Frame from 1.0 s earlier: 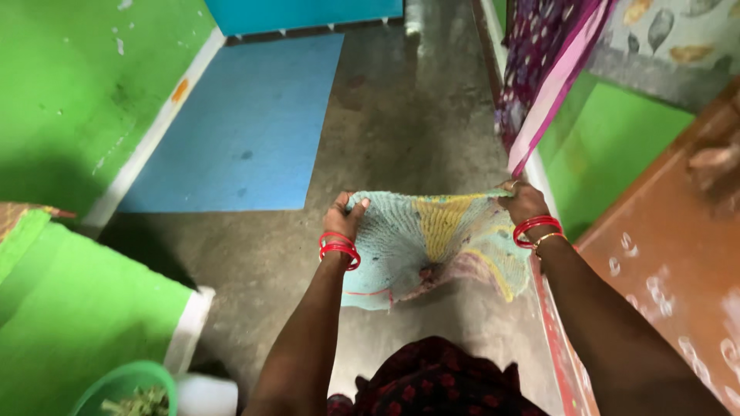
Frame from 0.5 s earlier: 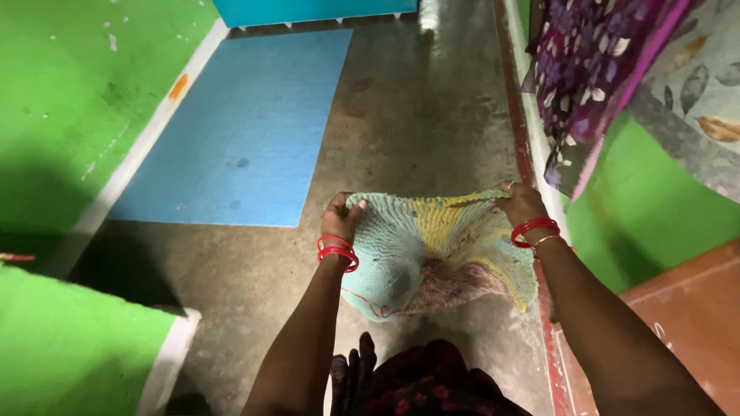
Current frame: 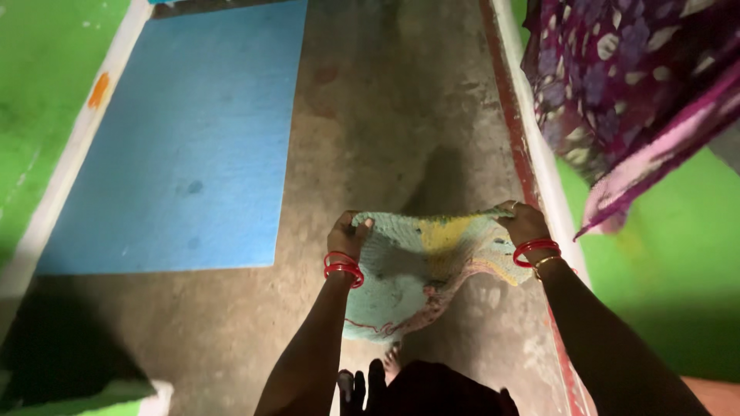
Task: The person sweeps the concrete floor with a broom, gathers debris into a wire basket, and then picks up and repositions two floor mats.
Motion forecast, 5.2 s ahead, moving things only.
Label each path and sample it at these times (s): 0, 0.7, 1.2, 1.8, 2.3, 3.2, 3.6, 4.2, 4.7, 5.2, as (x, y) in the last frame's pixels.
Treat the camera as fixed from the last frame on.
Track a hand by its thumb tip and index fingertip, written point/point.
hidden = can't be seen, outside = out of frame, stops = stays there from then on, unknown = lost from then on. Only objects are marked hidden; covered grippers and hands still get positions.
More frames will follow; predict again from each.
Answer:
round multicolored knitted mat: (428, 268) (453, 159) (446, 212) (449, 241) (448, 234) (452, 223) stops
left hand: (369, 221)/(362, 218) (400, 179)/(401, 173) (416, 274)/(415, 261) (411, 285)/(406, 278) (433, 254)/(422, 229) (422, 230)/(414, 214) (414, 235)/(407, 221) (404, 236)/(398, 227) (376, 247)/(365, 241) (323, 239)/(304, 233)
right hand: (496, 217)/(498, 207) (513, 186)/(521, 185) (481, 271)/(480, 263) (472, 285)/(482, 278) (506, 237)/(513, 237) (465, 218)/(471, 205) (450, 226)/(456, 213) (438, 228)/(442, 218) (407, 231)/(409, 219) (361, 213)/(355, 200)

